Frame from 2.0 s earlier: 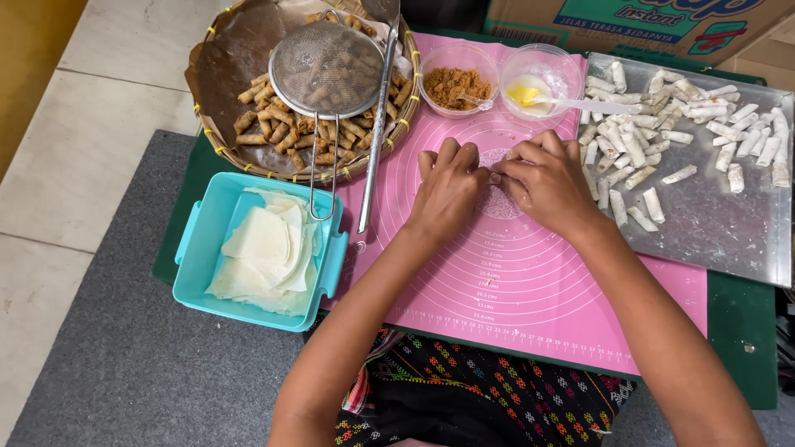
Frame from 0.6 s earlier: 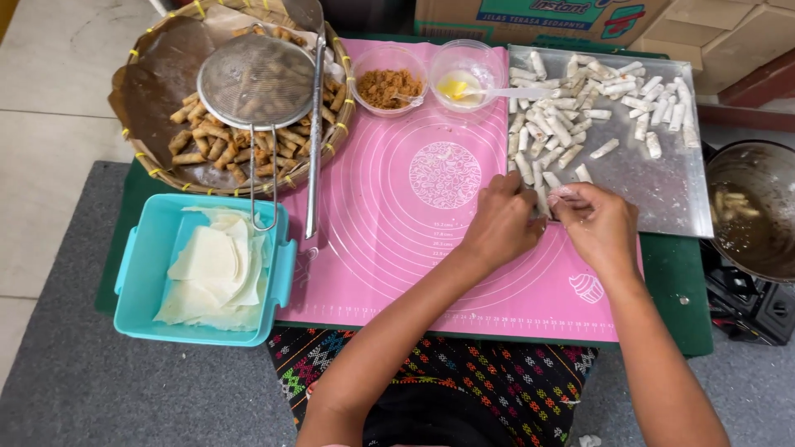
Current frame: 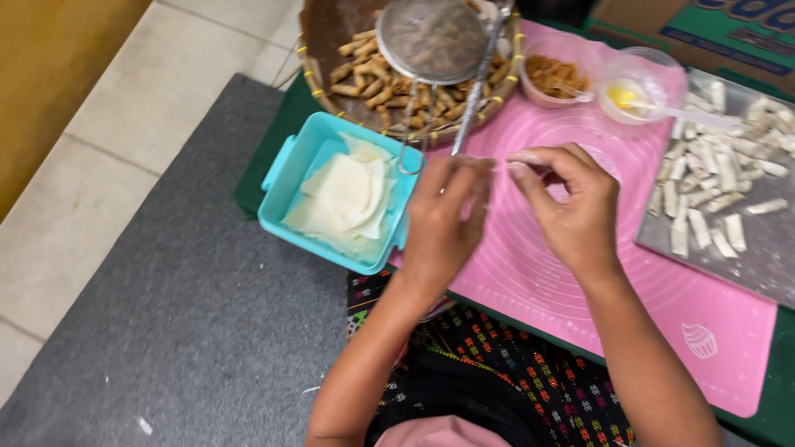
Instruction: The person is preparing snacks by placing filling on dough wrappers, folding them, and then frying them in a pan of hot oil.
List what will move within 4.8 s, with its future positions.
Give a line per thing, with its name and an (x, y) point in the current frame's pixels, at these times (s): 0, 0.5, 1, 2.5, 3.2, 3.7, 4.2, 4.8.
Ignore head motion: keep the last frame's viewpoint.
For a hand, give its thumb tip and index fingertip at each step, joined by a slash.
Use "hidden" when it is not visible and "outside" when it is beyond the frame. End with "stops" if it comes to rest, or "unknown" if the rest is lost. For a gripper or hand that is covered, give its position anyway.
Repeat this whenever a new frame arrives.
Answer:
triangular dough wrapper: hidden (349, 182) (350, 182) (565, 200) (568, 207) stops
small clear plastic spoon: (574, 93) (574, 93) (574, 93) (574, 93) (574, 93) (599, 80) (597, 77) (585, 78)
left hand: (484, 183)/(497, 167) (322, 203)/(332, 196) (328, 204)/(332, 203) (534, 195)/(542, 188) (559, 152)/(559, 142) (538, 108)/(542, 95) stops
right hand: (509, 165)/(514, 155) (351, 191)/(356, 192) (358, 193)/(363, 191) (561, 232)/(564, 223) (625, 122)/(635, 114) (616, 78)/(622, 68) (607, 72)/(610, 62) (608, 75)/(607, 66)

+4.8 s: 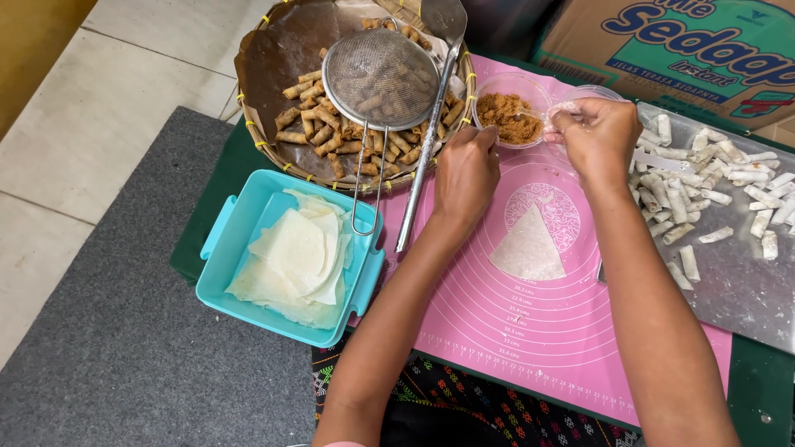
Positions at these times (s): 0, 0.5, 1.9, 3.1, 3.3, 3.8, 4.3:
small clear plastic spoon: (537, 115) (546, 115) (567, 258) (563, 273) (568, 272) (579, 257) (552, 134)
left hand: (491, 151)/(495, 134) (491, 152)/(496, 134) (502, 244)/(501, 262) (503, 248)/(518, 253) (503, 247)/(512, 255) (494, 251)/(503, 264) (506, 172)/(506, 147)
right hand: (558, 118)/(557, 107) (574, 117)/(579, 107) (593, 269)/(599, 247) (588, 287)/(587, 285) (598, 285)/(594, 286) (608, 276)/(613, 270) (572, 137)/(578, 126)

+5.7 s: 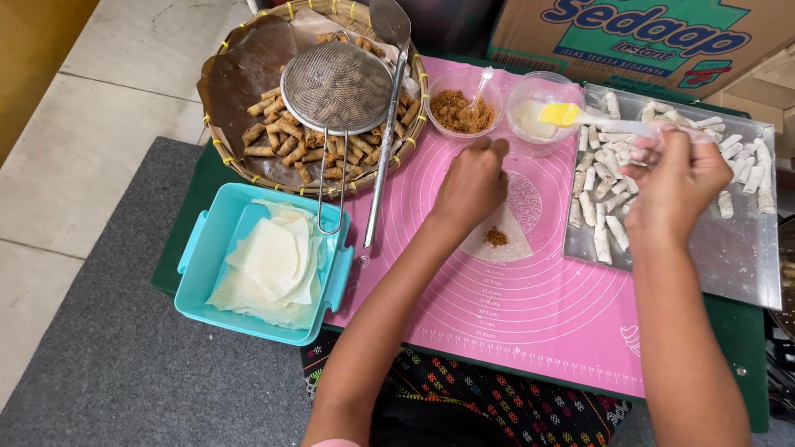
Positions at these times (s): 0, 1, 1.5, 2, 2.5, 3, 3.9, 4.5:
triangular dough wrapper: (498, 237) (499, 231) (500, 234) (493, 218) (508, 228) (507, 228) (497, 224) (497, 224)
yellow pastry brush with clear handle: (604, 123) (591, 157) (594, 128) stops
left hand: (481, 174)/(498, 165) (473, 189)/(472, 194) (468, 181)/(501, 164) (451, 222)/(456, 216) (490, 248)/(494, 243) (493, 246)/(492, 241) (487, 264)/(495, 230) (486, 254)/(487, 255)
right hand: (664, 134)/(657, 128) (647, 168)/(646, 167) (600, 153)/(602, 150) (468, 249)/(475, 242) (533, 252)/(539, 246) (526, 256)/(539, 244) (503, 255)/(510, 244) (500, 263)/(504, 248)

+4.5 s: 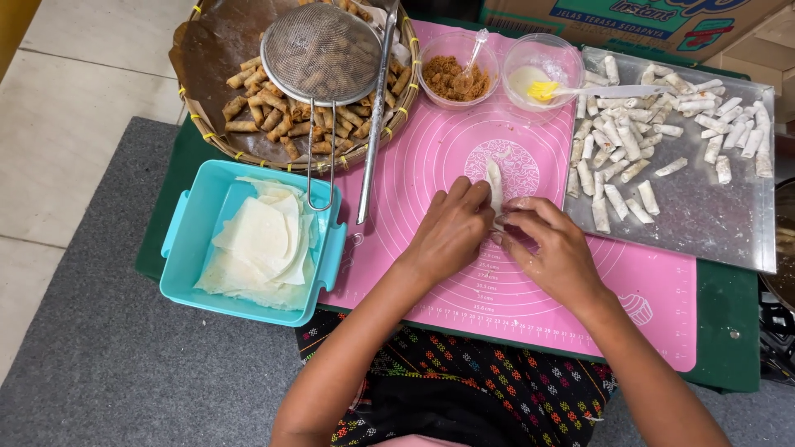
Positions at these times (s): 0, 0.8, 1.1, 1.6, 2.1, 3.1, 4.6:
triangular dough wrapper: (494, 196) (494, 195) (492, 192) (494, 190) (492, 189) (498, 185) (525, 145)
left hand: (483, 228)/(484, 229) (483, 222)/(485, 221) (480, 216)/(478, 217) (480, 216)/(483, 211) (483, 209)/(483, 198) (489, 186)/(487, 183) (517, 164)/(513, 153)
right hand: (498, 236)/(502, 221) (509, 222)/(509, 218) (513, 215)/(511, 206) (509, 211)/(510, 209) (505, 204)/(507, 198) (503, 185)/(507, 181) (528, 157)/(547, 147)

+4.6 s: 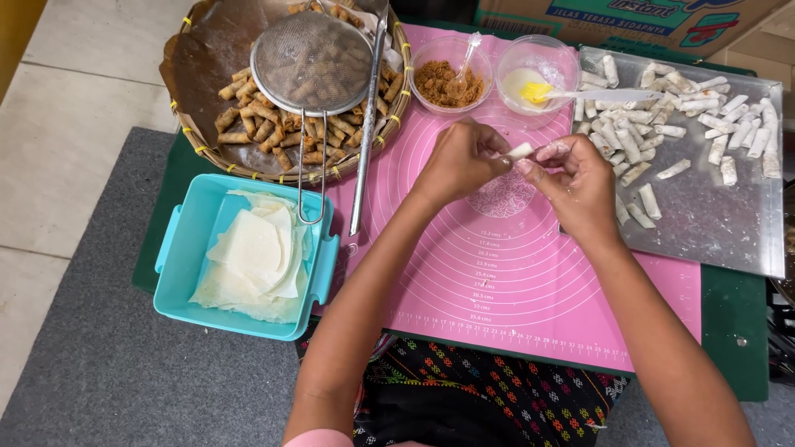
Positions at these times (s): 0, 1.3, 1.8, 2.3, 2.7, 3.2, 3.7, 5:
long metal spatula: (370, 107) (370, 107) (365, 88) (402, 82) (711, 127) outside outside outside
left hand: (511, 173)/(508, 161) (537, 170)/(542, 150) (323, 164)/(306, 149) (335, 159)/(292, 116) (574, 177)/(593, 145) outside (784, 337)/outside outside
right hand: (521, 166)/(542, 155) (589, 189)/(599, 150) (373, 175)/(349, 153) (400, 132)/(395, 123) (760, 192)/(748, 164) outside outside outside

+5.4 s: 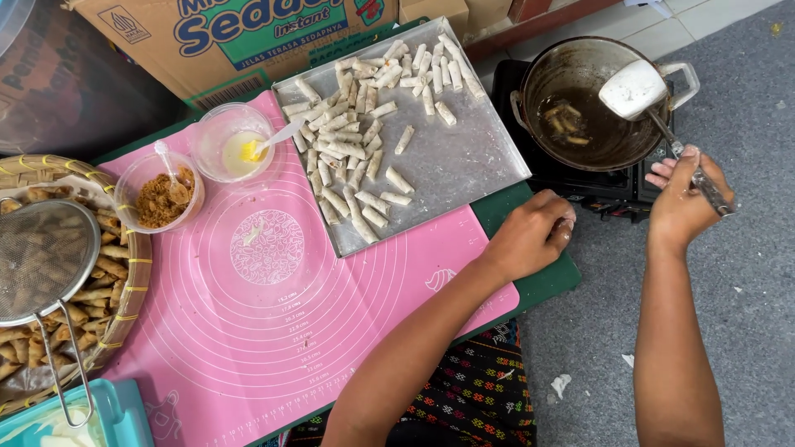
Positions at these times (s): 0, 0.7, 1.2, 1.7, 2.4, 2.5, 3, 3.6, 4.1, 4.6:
long metal spatula: (671, 139) (652, 149) (655, 151) (651, 157) (663, 149) (662, 147) (644, 149) (664, 140) (652, 151) (650, 151)
right hand: (692, 152)/(682, 148) (685, 158)/(671, 154) (676, 160)/(669, 159) (676, 166)/(665, 167) (683, 162)/(672, 161) (682, 162)/(673, 159) (661, 158)/(655, 157) (678, 158)/(673, 152) (677, 155)/(674, 154) (673, 154)/(668, 154)

